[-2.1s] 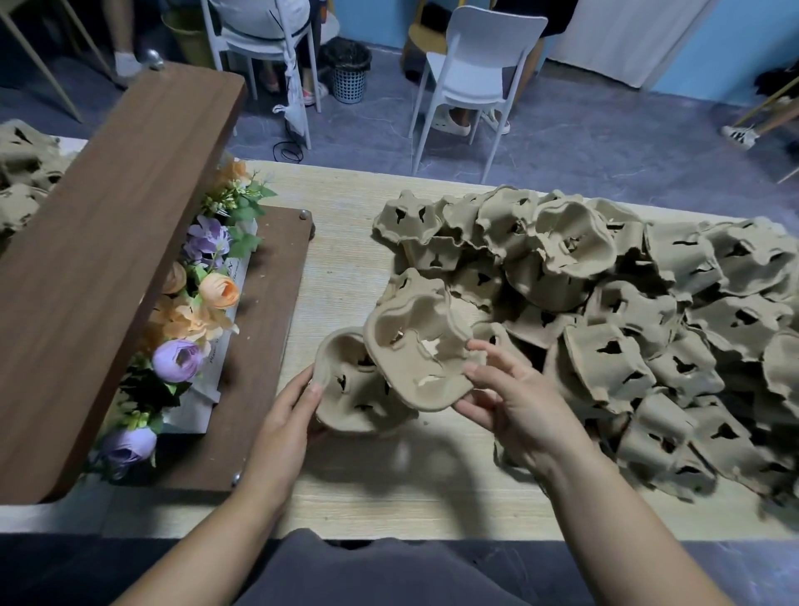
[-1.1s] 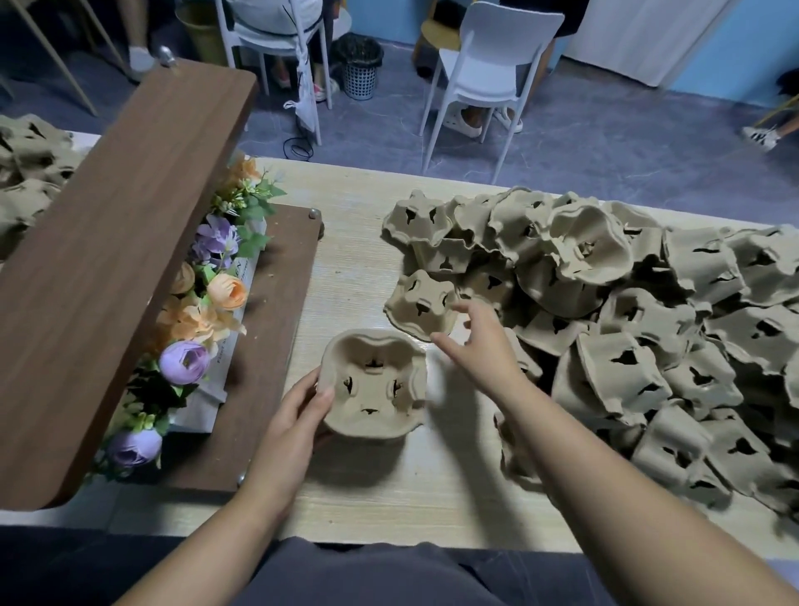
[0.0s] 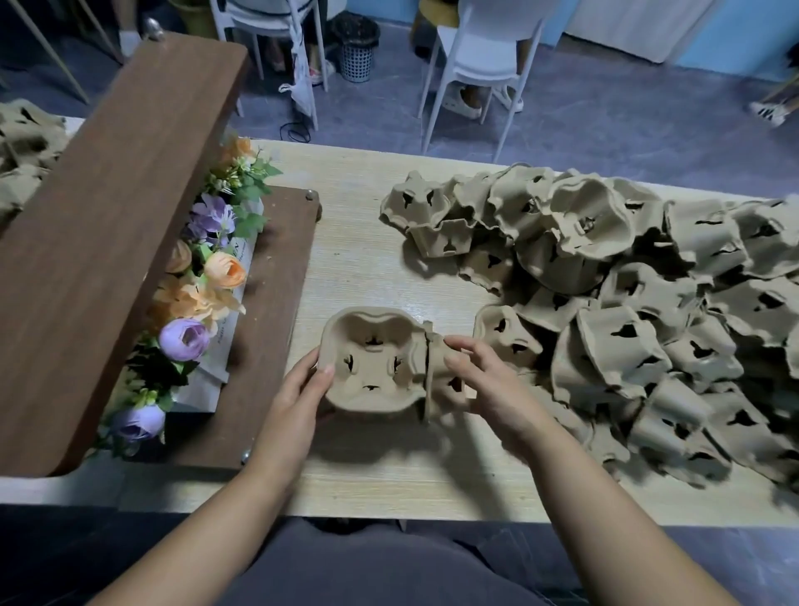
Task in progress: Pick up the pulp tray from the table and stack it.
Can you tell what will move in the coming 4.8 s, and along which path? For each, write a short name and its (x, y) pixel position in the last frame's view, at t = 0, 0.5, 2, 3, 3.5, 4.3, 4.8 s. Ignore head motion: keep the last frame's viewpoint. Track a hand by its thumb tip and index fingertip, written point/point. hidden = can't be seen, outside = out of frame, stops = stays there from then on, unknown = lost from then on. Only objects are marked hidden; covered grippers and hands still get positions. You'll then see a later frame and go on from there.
brown pulp cup tray: (447, 374) (454, 381) (366, 357) hidden hidden hidden hidden
brown pulp cup tray: (589, 217) (589, 217) (589, 217) (586, 214) (495, 287) (431, 315) (388, 350)
left hand: (333, 363)/(341, 349) (338, 359)/(339, 346) (310, 355)/(339, 344) (341, 362)/(338, 337) (344, 359)/(340, 336) (336, 349)/(340, 325) (346, 347)/(343, 327)
right hand: (433, 355)/(437, 340) (479, 350)/(480, 357) (415, 368)/(422, 356) (565, 265)/(592, 234) (497, 324)/(518, 318) (448, 333)/(454, 302) (395, 307)/(386, 291)

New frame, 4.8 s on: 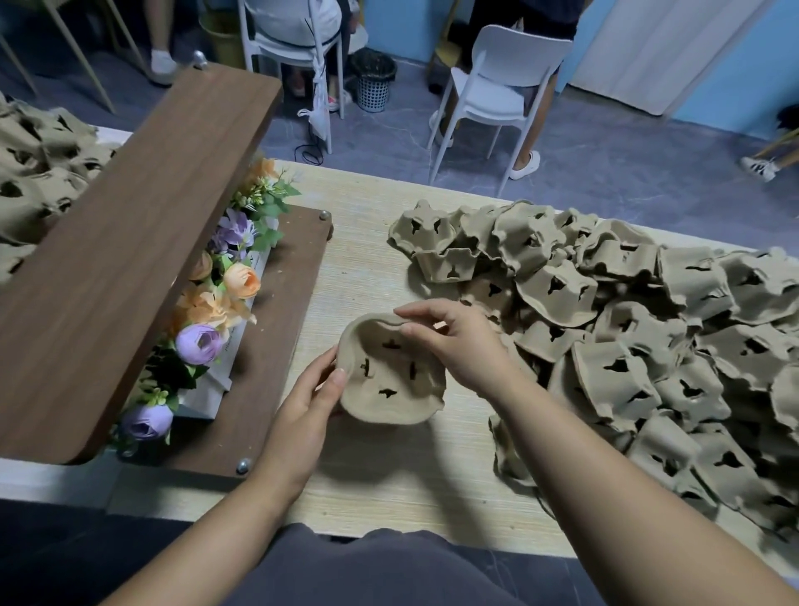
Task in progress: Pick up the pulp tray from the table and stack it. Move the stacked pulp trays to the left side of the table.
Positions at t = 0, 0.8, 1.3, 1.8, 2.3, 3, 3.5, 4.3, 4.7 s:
stack of brown pulp trays: (390, 377) (425, 331) (427, 328) (429, 328) (425, 332) (424, 345) (428, 330) (401, 293) (352, 247)
brown pulp cup tray: (391, 369) (429, 319) hidden hidden hidden hidden hidden hidden hidden
brown pulp cup tray: (527, 235) (527, 235) (521, 227) (517, 291) (484, 315) (442, 311) (432, 323) hidden hidden
left hand: (351, 363)/(349, 343) (388, 319)/(395, 286) (389, 322)/(391, 289) (393, 323)/(392, 290) (390, 323)/(392, 293) (367, 305)/(392, 293) (401, 331)/(390, 297) (386, 339)/(362, 271) (341, 286)/(309, 227)
right hand: (399, 328)/(392, 312) (447, 293)/(432, 277) (514, 238)/(532, 222) (524, 284)/(525, 276) (463, 334)/(485, 304) (480, 319)/(484, 329) (465, 334)/(473, 325) (415, 337)/(435, 292) (376, 283)/(392, 244)

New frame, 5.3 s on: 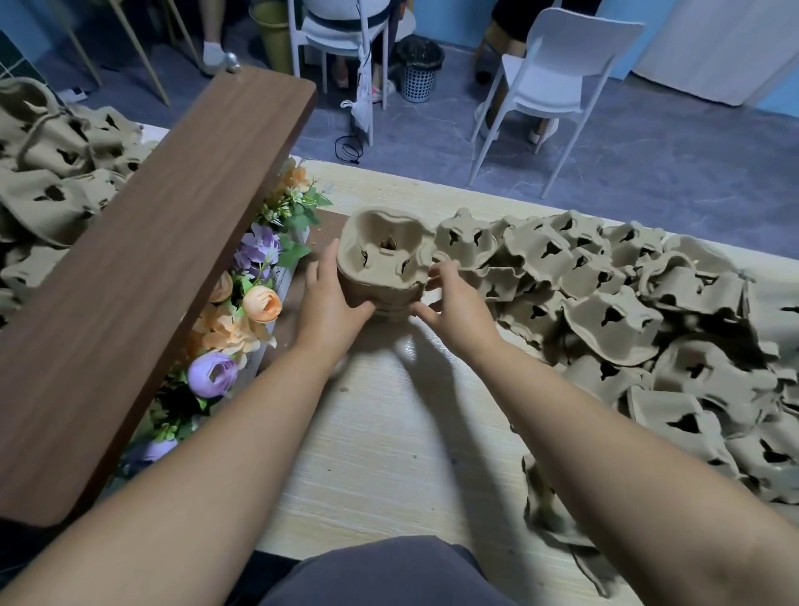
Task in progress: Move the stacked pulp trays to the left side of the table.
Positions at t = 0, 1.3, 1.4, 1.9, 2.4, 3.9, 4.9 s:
brown pulp cup tray: (498, 282) (500, 333) (484, 344) (482, 369) (478, 382) (402, 410) (424, 427)
brown pulp cup tray: (613, 325) (609, 325) (606, 326) (590, 331) (565, 348) (493, 402) (424, 416)
left hand: (368, 301)/(334, 237) (473, 331)/(483, 318) (457, 367)/(467, 352) (469, 355)/(469, 304) (454, 357)/(447, 343) (370, 408)/(365, 380) (385, 414)/(385, 389)
right hand: (409, 303)/(425, 274) (594, 359)/(616, 299) (591, 357)/(618, 297) (575, 373)/(598, 296) (553, 393)/(568, 309) (507, 375)/(515, 370) (457, 416)/(467, 410)

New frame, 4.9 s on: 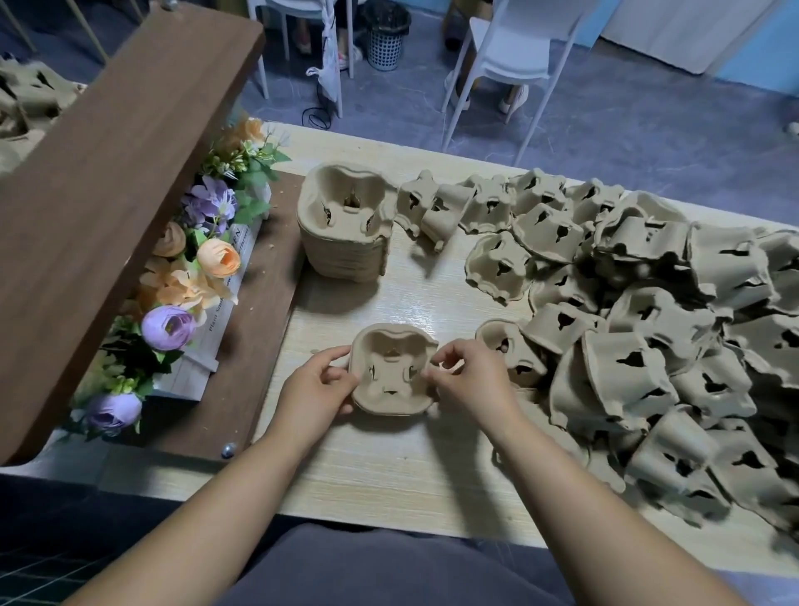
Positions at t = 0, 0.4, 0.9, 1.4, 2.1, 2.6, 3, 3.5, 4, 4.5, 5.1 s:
brown pulp cup tray: (392, 377) (395, 352) (382, 365) (357, 381) (366, 374) (395, 378) (437, 373) (440, 380) (407, 373) (429, 384) (448, 379)
brown pulp cup tray: (446, 214) (446, 214) (438, 300) (442, 344) (427, 357) (399, 369) hidden hidden hidden hidden hidden
brown pulp cup tray: (628, 375) (628, 375) (628, 375) (628, 375) (628, 375) (628, 375) (631, 377) (666, 350) (482, 382) (433, 377) hidden
brown pulp cup tray: (576, 392) (576, 392) (576, 392) (576, 392) (576, 392) (576, 392) (576, 392) (576, 392) (576, 392) (576, 392) (596, 391)
left hand: (356, 371)/(355, 347) (356, 350)/(356, 325) (343, 360)/(344, 335) (314, 374)/(321, 349) (336, 365)/(347, 346) (365, 369)/(369, 351) (403, 371)/(404, 337) (408, 365)/(412, 338) (377, 361)/(395, 347) (391, 369)/(391, 342) (410, 379)/(417, 346)
right hand: (426, 369)/(435, 362) (434, 241)/(456, 235) (471, 316)/(467, 302) (479, 354)/(489, 345) (459, 357)/(467, 326) (428, 373)/(437, 344) (591, 404)/(624, 399) (693, 401)/(682, 394) (533, 387)/(538, 389) (461, 366)/(474, 346) (555, 410)/(625, 379)

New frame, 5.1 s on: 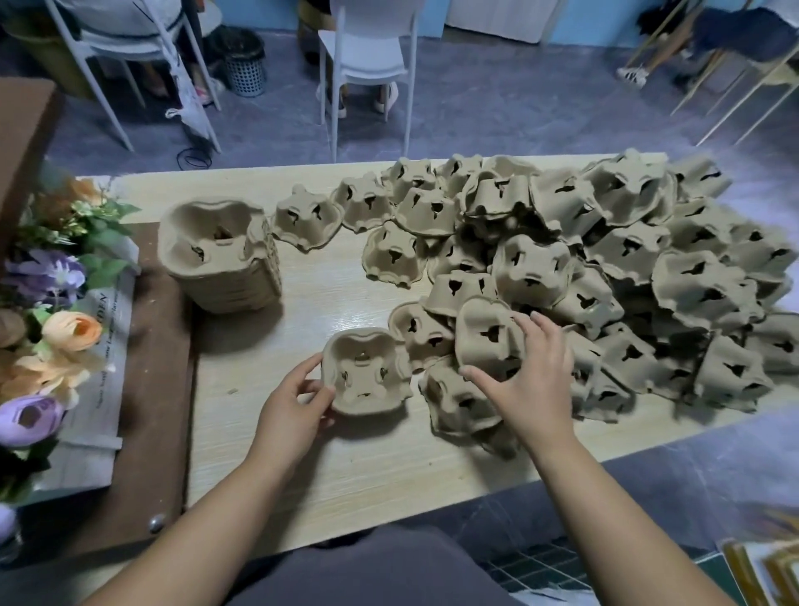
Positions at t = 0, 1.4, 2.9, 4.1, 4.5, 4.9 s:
brown pulp cup tray: (366, 371) (300, 395) (334, 389) (321, 378) (304, 382) (303, 383)
brown pulp cup tray: (491, 337) (354, 389) (334, 376) hidden hidden hidden
brown pulp cup tray: (457, 292) (457, 292) (457, 292) (389, 324) (384, 349) (384, 353)
left hand: (330, 384)/(326, 351) (278, 391)/(289, 375) (297, 390)/(289, 366) (292, 392)/(277, 362) (274, 398)/(262, 366) (274, 397)/(262, 365)
right hand: (461, 366)/(510, 319) (372, 327)/(371, 337) (359, 328)/(356, 320) (425, 333)/(436, 336) (414, 342)/(448, 355) (374, 322)/(377, 299)

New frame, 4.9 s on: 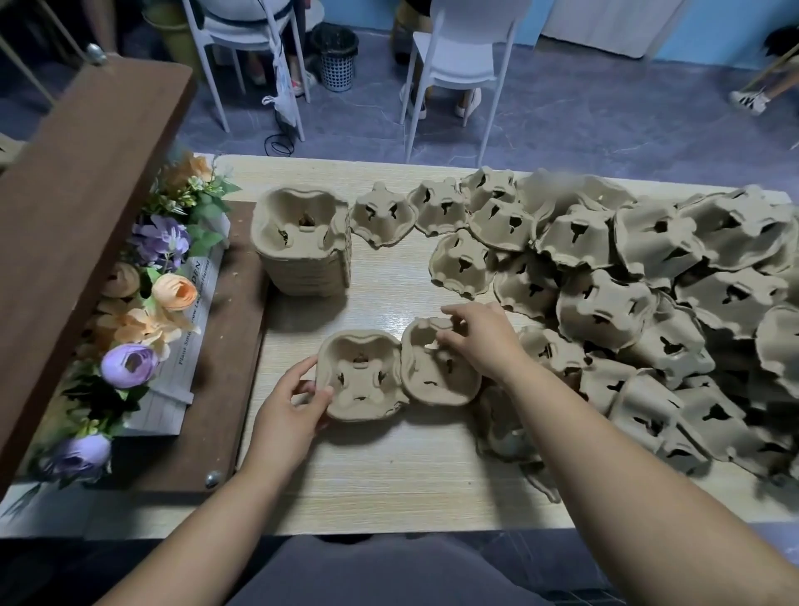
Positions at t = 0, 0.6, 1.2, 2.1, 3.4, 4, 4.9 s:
brown pulp cup tray: (361, 376) (356, 375) (380, 371) (392, 370) (392, 371) (405, 368) (394, 375)
brown pulp cup tray: (439, 361) (399, 360) hidden hidden hidden hidden hidden
brown pulp cup tray: (482, 339) (482, 339) (469, 352) (436, 341) (396, 354) hidden hidden
brown pulp cup tray: (502, 425) (502, 425) (502, 425) (502, 425) (502, 425) (510, 409) (472, 409)
left hand: (331, 385)/(326, 352) (331, 369)/(349, 350) (349, 380)/(342, 346) (360, 379)/(358, 343) (357, 361)/(356, 340) (374, 376)/(371, 340) (362, 387)/(358, 350)
right hand: (436, 329)/(441, 306) (435, 367)/(441, 364) (459, 355)/(484, 313) (438, 342)/(438, 330) (424, 320)/(420, 313) (497, 405)/(521, 363) (463, 411)/(480, 369)

